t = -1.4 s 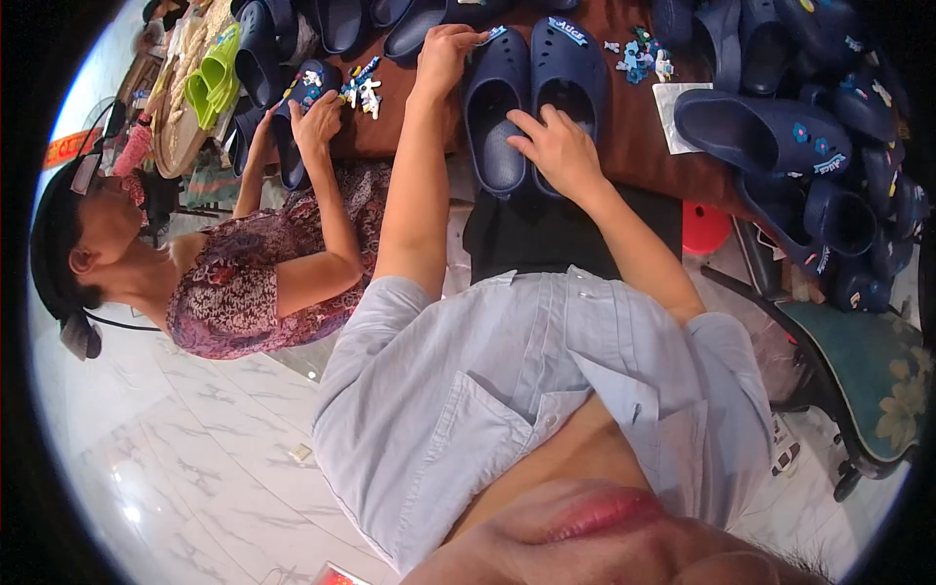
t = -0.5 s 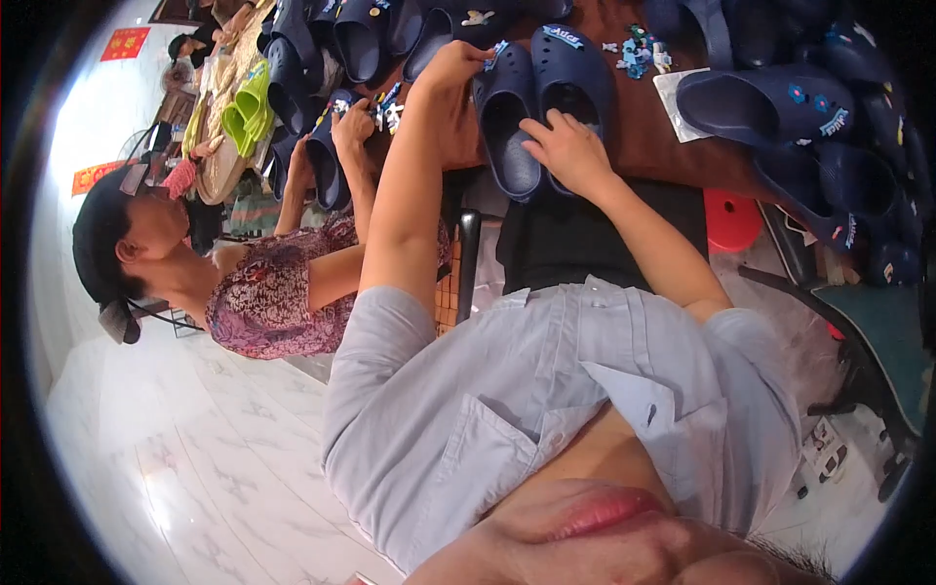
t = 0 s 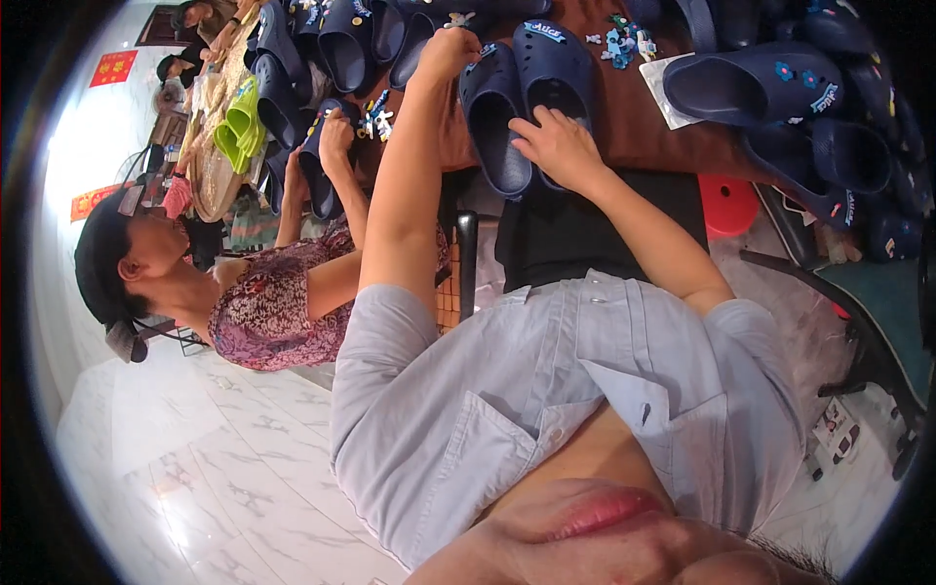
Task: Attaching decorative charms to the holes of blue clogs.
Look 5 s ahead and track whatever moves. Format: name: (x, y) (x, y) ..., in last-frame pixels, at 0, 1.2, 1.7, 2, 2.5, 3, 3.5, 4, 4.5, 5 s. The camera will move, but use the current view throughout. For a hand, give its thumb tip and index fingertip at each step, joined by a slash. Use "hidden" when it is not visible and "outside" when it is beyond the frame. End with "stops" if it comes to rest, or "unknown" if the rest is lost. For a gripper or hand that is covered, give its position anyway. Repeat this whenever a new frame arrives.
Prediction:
blue flower charm: hidden hidden hidden hidden (611, 19) (447, 88) (464, 88) stops
left hand: (476, 56)/(478, 46) (602, 53)/(607, 42) (605, 54)/(609, 33) (606, 39)/(602, 25) (602, 26)/(594, 9) (446, 92)/(444, 89) (466, 91)/(458, 90) (466, 99)/(459, 93) (457, 104)/(467, 94) (457, 105)/(467, 93)

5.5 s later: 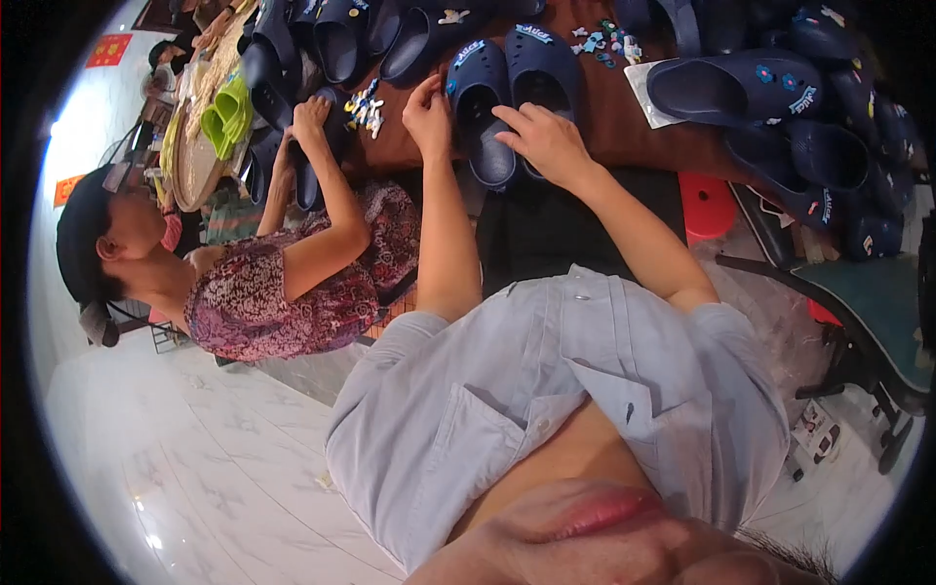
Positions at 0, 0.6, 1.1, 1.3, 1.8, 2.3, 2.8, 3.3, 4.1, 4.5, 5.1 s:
left hand: (439, 90)/(439, 77) (508, 92)/(505, 80) (509, 93)/(505, 82) (508, 93)/(505, 81) (510, 94)/(506, 83) (507, 91)/(504, 80) (509, 94)/(505, 83) (519, 97)/(507, 82) stops
right hand: (504, 139)/(504, 116) (606, 51)/(601, 43) (584, 47)/(579, 38) (607, 35)/(598, 24) (636, 36)/(634, 33) (601, 60)/(601, 49) (578, 54)/(582, 50) (567, 60)/(572, 56) (575, 64)/(582, 59) (602, 65)/(601, 58) (572, 39)/(576, 33)

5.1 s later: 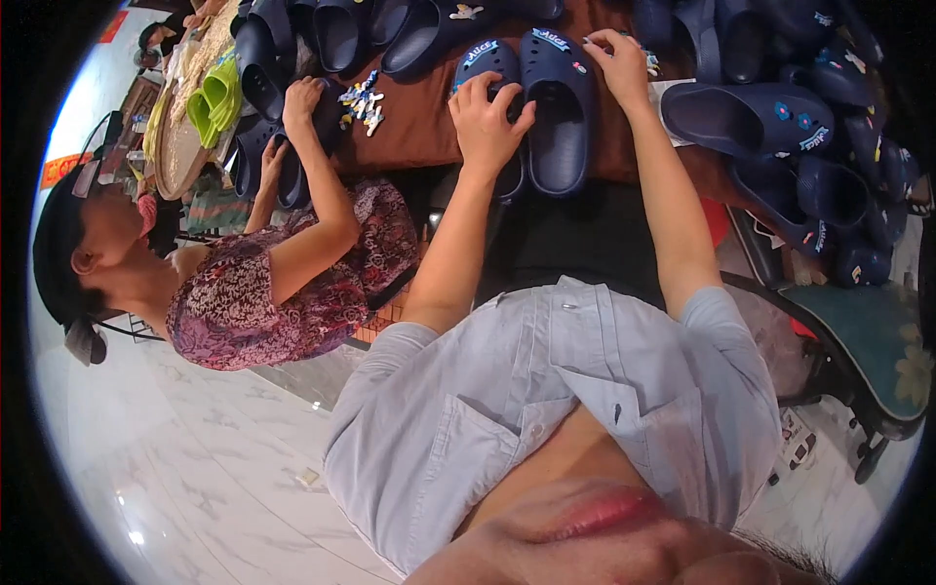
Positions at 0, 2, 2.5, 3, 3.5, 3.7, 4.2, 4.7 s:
small white figure charm: (588, 42) (534, 50) stops
small pale pink charm: hidden hidden hidden (543, 6) (525, 62) stops
left hand: (531, 107)/(519, 89) (535, 81)/(526, 61) (584, 49)/(581, 33) (543, 10)/(536, 2) (529, 66)/(519, 57) (530, 68)/(524, 58) (514, 76)/(530, 65) (507, 78)/(530, 69)
right hand: (588, 48)/(592, 42) (574, 142)/(573, 124) (597, 128)/(599, 123) (594, 127)/(595, 124) stops

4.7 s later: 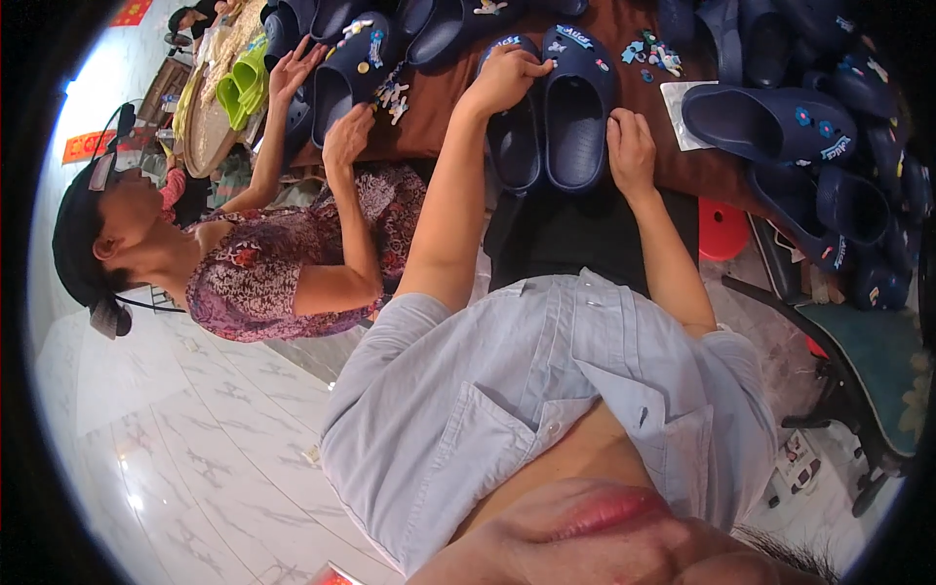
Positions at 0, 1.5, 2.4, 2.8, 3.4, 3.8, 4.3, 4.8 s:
small pink charm: hidden (619, 74) (595, 78) (617, 80) (622, 79) (626, 78) (601, 76) (598, 77)
left hand: (530, 74)/(553, 66) (543, 132)/(551, 118) (559, 139)/(579, 125) (558, 139)/(579, 125) (531, 103)/(537, 89) (542, 96)/(538, 72) (550, 103)/(546, 74) (550, 102)/(544, 77)
right hand: (611, 122)/(614, 115) (623, 80)/(633, 77) (618, 97)/(605, 83) (632, 100)/(622, 82) (634, 88)/(633, 72) (629, 82)/(630, 74) (608, 88)/(608, 82) (614, 99)/(617, 79)

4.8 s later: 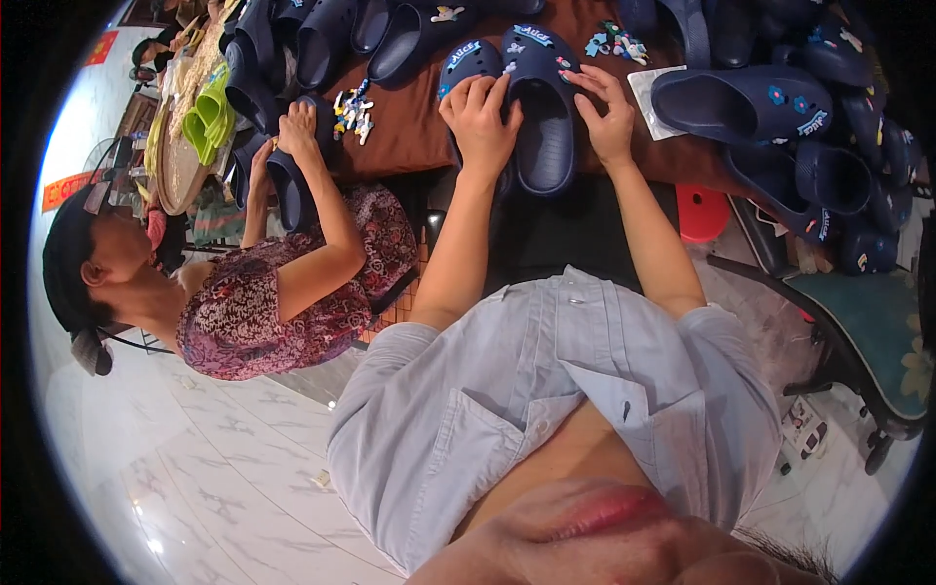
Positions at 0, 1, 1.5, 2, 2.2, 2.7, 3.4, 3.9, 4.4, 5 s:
small teal charm: hidden hidden hidden hidden hidden (593, 11) (454, 55) (480, 55) stops
left hand: (517, 105)/(508, 80) (516, 104)/(509, 78) (523, 68)/(521, 45) (599, 21)/(602, 10) (597, 36)/(609, 27) (593, 17)/(589, 10) (451, 54)/(455, 48) (477, 56)/(472, 55) (476, 59)/(461, 59) (466, 71)/(454, 56)
right hand: (581, 96)/(583, 74) (598, 104)/(598, 83) (562, 119)/(576, 90) stops

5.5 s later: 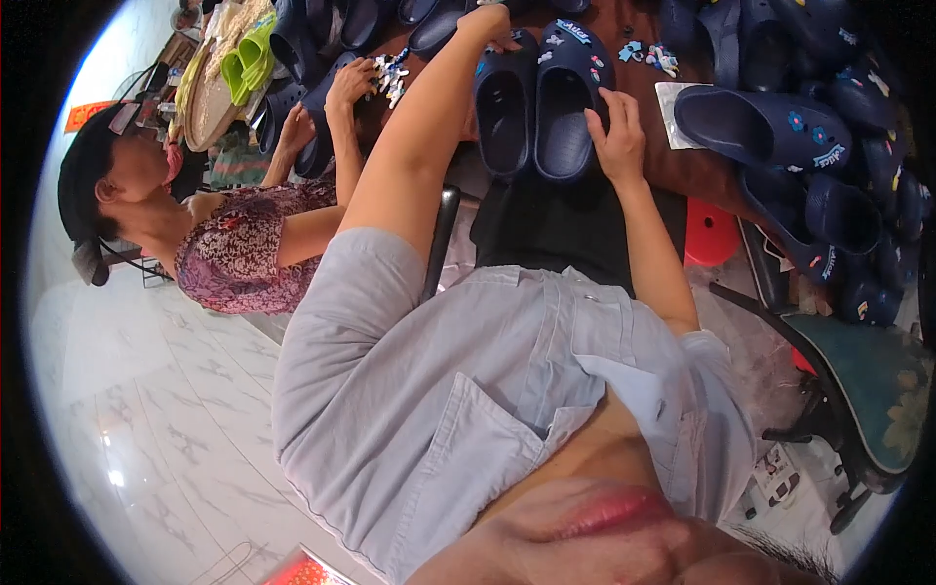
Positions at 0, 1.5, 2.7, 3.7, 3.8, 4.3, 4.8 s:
left hand: (498, 60)/(492, 41) (636, 33)/(633, 26) (523, 65)/(512, 67) (523, 58)/(529, 53) (517, 59)/(524, 55) (512, 85)/(524, 55) (522, 74)/(523, 66)

